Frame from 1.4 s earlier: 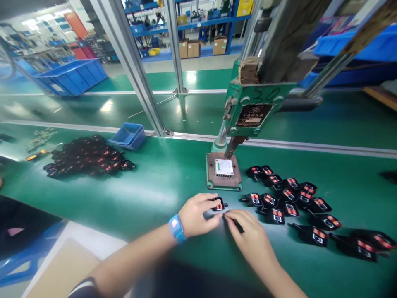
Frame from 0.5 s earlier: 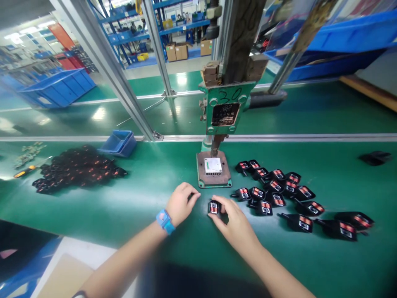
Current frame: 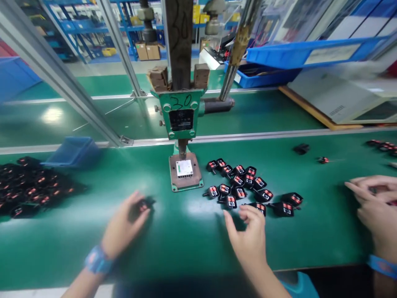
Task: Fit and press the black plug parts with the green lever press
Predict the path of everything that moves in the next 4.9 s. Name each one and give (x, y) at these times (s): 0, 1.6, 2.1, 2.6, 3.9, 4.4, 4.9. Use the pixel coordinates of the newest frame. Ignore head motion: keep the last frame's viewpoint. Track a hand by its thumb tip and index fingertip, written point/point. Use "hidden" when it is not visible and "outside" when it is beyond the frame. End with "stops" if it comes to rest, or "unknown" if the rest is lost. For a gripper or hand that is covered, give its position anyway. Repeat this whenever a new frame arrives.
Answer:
black plug with red label: (145, 204) (84, 188) stops
black plug with red label: hidden (185, 165) (183, 163) (181, 205) (180, 205) (182, 205) (188, 208)
left hand: (147, 211)/(139, 191) (186, 172)/(184, 160) (187, 171)/(185, 161) (186, 222)/(179, 195) (179, 215)/(184, 203) (183, 214)/(184, 201) (180, 215)/(180, 208)

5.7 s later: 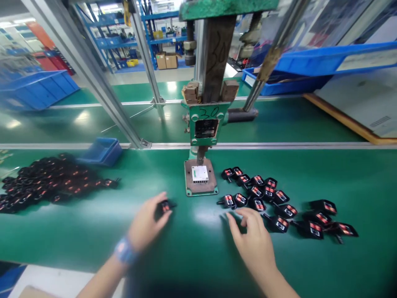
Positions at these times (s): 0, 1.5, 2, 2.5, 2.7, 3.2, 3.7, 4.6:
black plug with red label: (165, 207) (117, 180) stops
black plug with red label: (228, 200) (200, 169) (202, 167) (197, 208) (196, 208) (197, 206) (197, 208) (200, 212)
left hand: (169, 212)/(166, 195) (203, 178)/(201, 169) (204, 178)/(201, 170) (202, 226)/(196, 200) (197, 217)/(198, 212) (191, 206)/(191, 208) (194, 217)/(198, 204) (196, 229)/(197, 204)

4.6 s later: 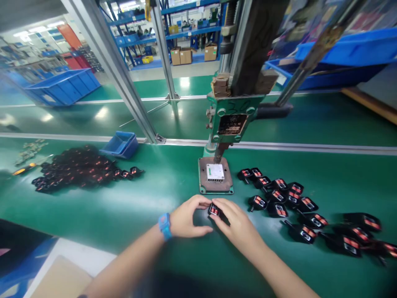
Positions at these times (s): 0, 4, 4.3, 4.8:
black plug with red label: (258, 203) (206, 204) (205, 203) (205, 207)
left hand: (211, 227)/(213, 202) (212, 223)/(205, 196) (207, 213)/(207, 210) (188, 204)/(189, 201)
right hand: (214, 214)/(211, 201) (234, 193)/(231, 183) (208, 214)/(205, 210) (209, 213)/(206, 213)

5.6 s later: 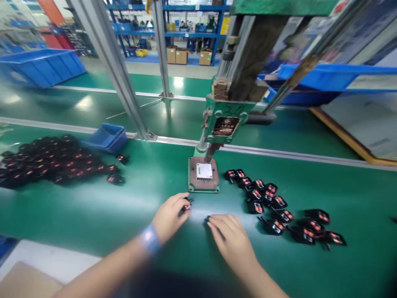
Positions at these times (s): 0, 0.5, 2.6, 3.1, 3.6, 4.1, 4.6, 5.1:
black plug with red label: (256, 207) (239, 217) (206, 167) (205, 169) (198, 208) (198, 208) (197, 211) (202, 213)
metal press lever with red knob: (305, 66) (305, 66) hidden hidden (299, 74) stops
left hand: (188, 210)/(189, 205) (183, 221)/(178, 193) (211, 176)/(207, 163) (212, 177)/(207, 163) (202, 223)/(199, 197) (196, 214)/(199, 213) (195, 218)/(199, 197) (202, 222)/(208, 206)
right hand: (216, 226)/(212, 222) (230, 217)/(239, 208) unknown

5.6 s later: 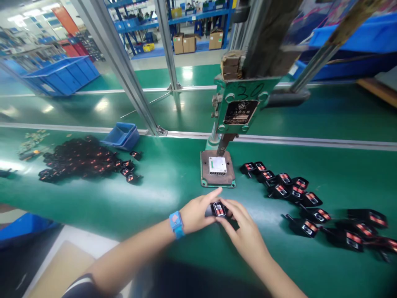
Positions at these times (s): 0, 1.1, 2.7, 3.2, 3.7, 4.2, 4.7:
black plug with red label: (218, 209) (179, 194) hidden hidden hidden hidden hidden
black plug with red label: (305, 227) (305, 227) (219, 159) (221, 159) (215, 202) (213, 201) (214, 205)
metal press lever with red knob: (335, 40) (335, 40) hidden hidden (350, 25) stops
left hand: (219, 224)/(221, 191) (184, 201)/(180, 180) (221, 170)/(221, 160) (222, 171)/(221, 159) (216, 221)/(213, 197) (207, 208)/(206, 209) (209, 224)/(217, 200)
right hand: (222, 219)/(223, 201) (297, 241)/(326, 250) unknown

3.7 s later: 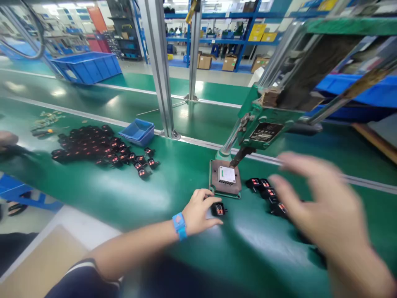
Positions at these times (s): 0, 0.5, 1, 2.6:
left hand: (223, 226)/(222, 203) (216, 212)/(214, 213) (216, 227)/(227, 206) (224, 216)/(227, 199)
right hand: (259, 193)/(259, 178) (226, 214)/(222, 215) (226, 217)/(223, 215) (224, 222)/(223, 206)

